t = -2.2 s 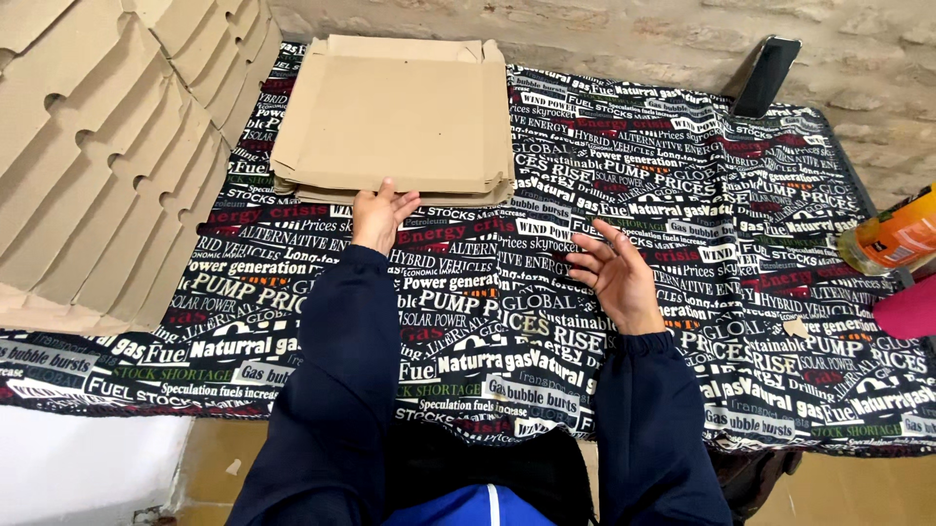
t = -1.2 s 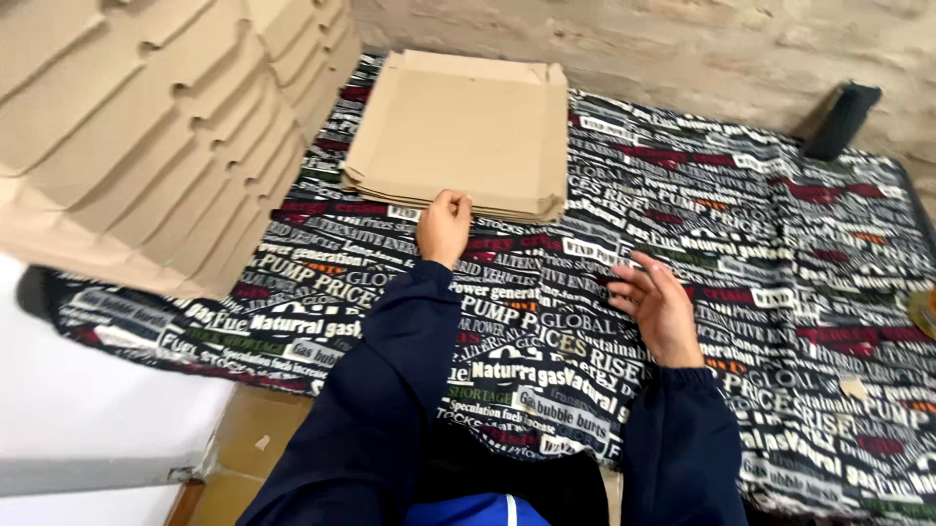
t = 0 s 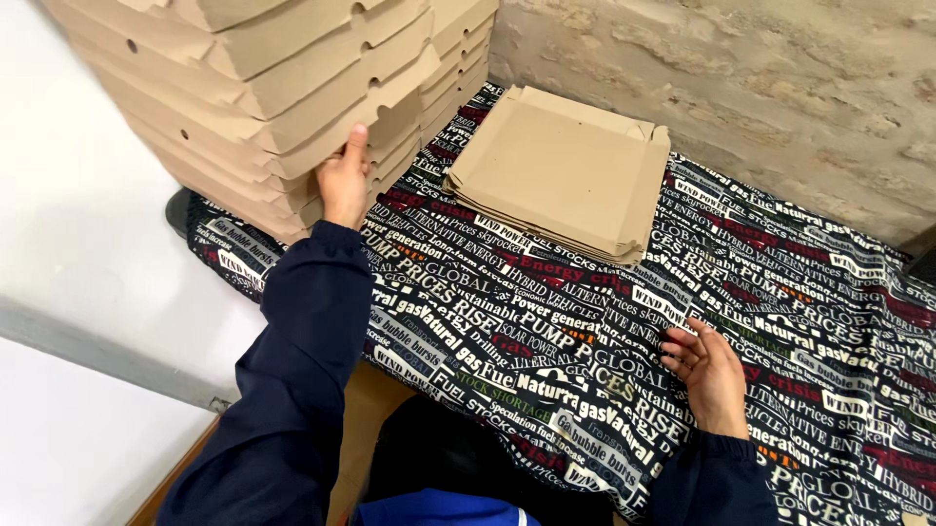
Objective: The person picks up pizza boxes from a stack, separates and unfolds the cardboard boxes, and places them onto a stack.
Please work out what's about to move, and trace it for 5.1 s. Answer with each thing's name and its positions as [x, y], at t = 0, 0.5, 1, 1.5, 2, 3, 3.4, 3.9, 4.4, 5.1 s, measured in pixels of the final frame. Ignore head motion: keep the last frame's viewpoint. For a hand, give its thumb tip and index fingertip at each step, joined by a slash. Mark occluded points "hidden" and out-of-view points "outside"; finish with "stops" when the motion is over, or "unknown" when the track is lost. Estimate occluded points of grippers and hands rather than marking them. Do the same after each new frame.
stack of cardboard pizza boxes: [263, 66] [308, 97] [304, 90] [303, 87] [312, 96] [639, 258] [843, 290] [840, 275] [854, 249] [870, 244]
cardboard pizza box lid: hidden hidden hidden hidden hidden [668, 165] [895, 206] [893, 204] [894, 191] [901, 198]
left hand: [360, 127]/[366, 147] [391, 194]/[397, 200] [339, 199]/[307, 173] [341, 180]/[328, 195] [348, 189]/[335, 210] [478, 331]/[504, 276] [637, 298]/[667, 276] [692, 313]/[667, 277] [707, 299]/[693, 262] [721, 284]/[706, 248]
right hand: [707, 329]/[690, 318] [706, 332]/[689, 323] [705, 332]/[689, 324] [704, 334]/[689, 325] [703, 334]/[688, 325] [775, 332]/[726, 305] [924, 397]/[889, 360] [932, 380]/[901, 375] outside/[931, 349] outside

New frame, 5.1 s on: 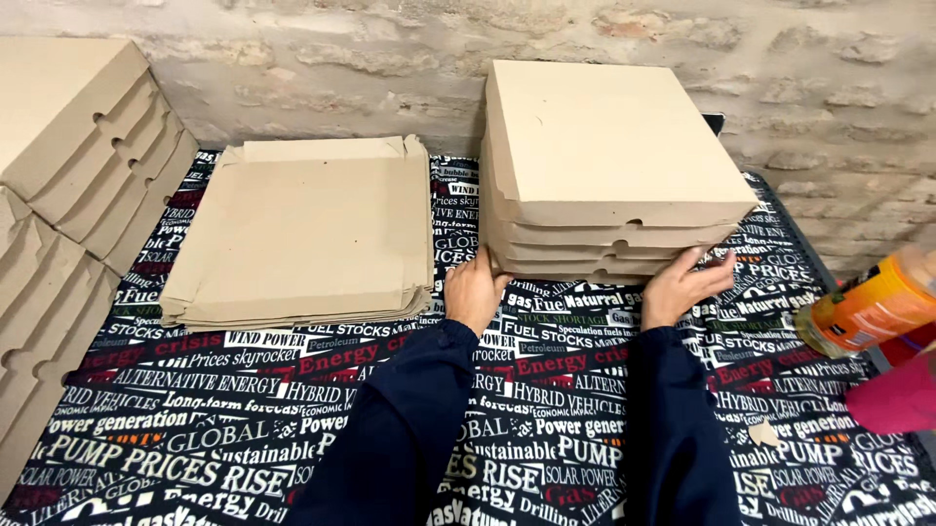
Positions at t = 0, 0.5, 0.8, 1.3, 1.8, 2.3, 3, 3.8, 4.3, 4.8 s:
cardboard pizza box lid: [610, 139] [612, 137] [609, 138] [607, 150] [593, 271] [691, 278] [534, 388] [511, 403] [422, 404] [426, 398]
cardboard pizza box tray: hidden hidden hidden hidden [583, 302] [545, 346] [315, 347] [330, 380] [429, 391] [433, 381]
left hand: [512, 278]/[484, 247] [504, 349]/[491, 307] [493, 371]/[487, 331] [487, 378]/[485, 341] [434, 334]/[458, 318] [444, 386]/[435, 340] [162, 429]/[138, 355] [177, 439]/[170, 374] [309, 400]/[312, 371] [271, 415]/[284, 395]
right hand: [697, 251]/[729, 249] [615, 239]/[635, 175] [621, 223]/[626, 174] [652, 224]/[650, 202] [649, 364]/[628, 331] [788, 485]/[794, 455] [581, 373]/[577, 377] [554, 382]/[544, 370] [548, 379]/[540, 365] [545, 393]/[549, 378]

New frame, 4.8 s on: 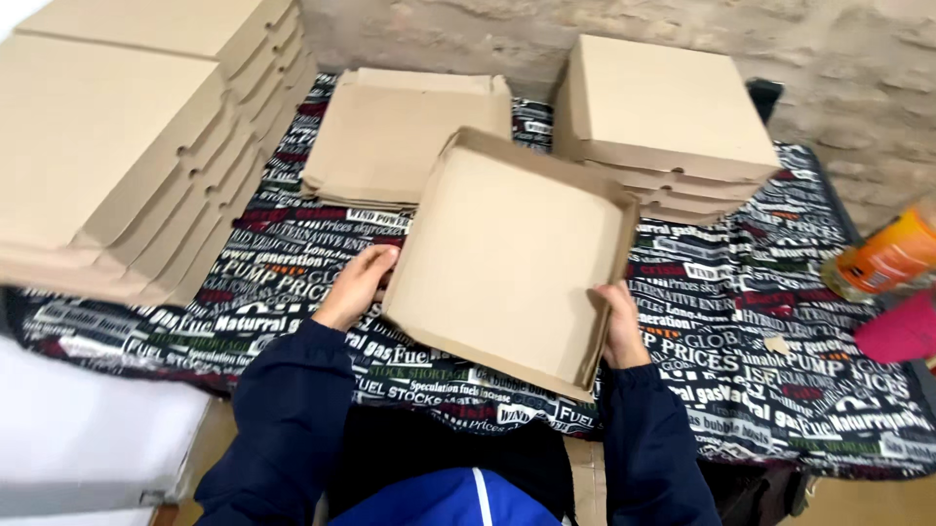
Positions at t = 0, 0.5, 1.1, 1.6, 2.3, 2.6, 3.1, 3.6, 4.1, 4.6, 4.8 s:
cardboard pizza box lid: [509, 266] [526, 246] [527, 238] [522, 244] [487, 234] [504, 268] [502, 264] [504, 275] [506, 280] [497, 320] [480, 265]
cardboard pizza box tray: [512, 260] [528, 241] [534, 236] [524, 240] [488, 231] [507, 261] [504, 258] [506, 268] [509, 277] [497, 317] [480, 265]
left hand: [398, 254]/[402, 249] [387, 280]/[386, 250] [381, 283]/[392, 255] [368, 281]/[386, 260] [420, 275]/[409, 265] [380, 276]/[386, 275] [337, 262]/[358, 256] [354, 279]/[360, 264] [347, 282]/[366, 268] [385, 290]/[387, 279] [374, 278]/[373, 272]
right hand: [598, 289]/[601, 281] [616, 288]/[613, 274] [620, 284]/[620, 270] [616, 289]/[622, 264] [630, 290]/[586, 263] [587, 292]/[600, 279] [594, 292]/[606, 275] [601, 290]/[608, 278] [612, 297]/[613, 283] [648, 278]/[602, 272] [681, 283]/[601, 246]

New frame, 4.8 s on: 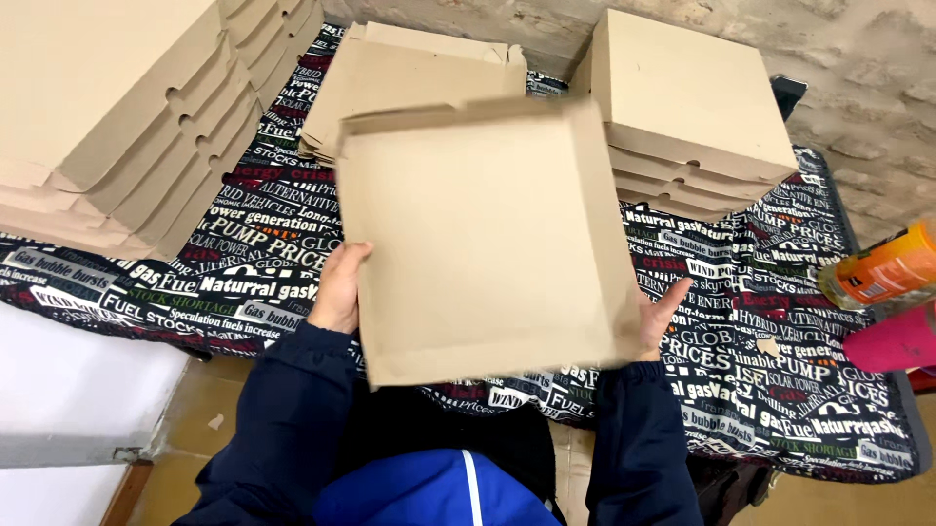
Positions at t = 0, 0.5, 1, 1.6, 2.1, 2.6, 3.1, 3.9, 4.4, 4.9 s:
cardboard pizza box lid: [486, 241] [493, 245] [497, 233] [480, 248] [463, 291] [458, 231] [478, 263] [390, 97] [417, 97] [418, 104]
cardboard pizza box tray: [486, 241] [496, 242] [500, 232] [491, 244] [469, 287] [465, 230] [480, 260] [394, 92] [417, 93] [419, 99]
left hand: [372, 246]/[371, 240] [397, 275]/[415, 275] [340, 249]/[337, 233] [309, 257]/[325, 248] [360, 278]/[369, 277] [378, 277]/[379, 276] [391, 293]/[392, 287] [339, 112]/[332, 92] [416, 146]/[420, 152] [431, 171]/[435, 178]
right hand: [695, 276]/[614, 232] [592, 272]/[596, 255] [601, 276]/[602, 254] [599, 275]/[603, 249] [596, 280]/[589, 252] [653, 267]/[580, 235] [597, 291]/[587, 267] [601, 280]/[569, 261] stops

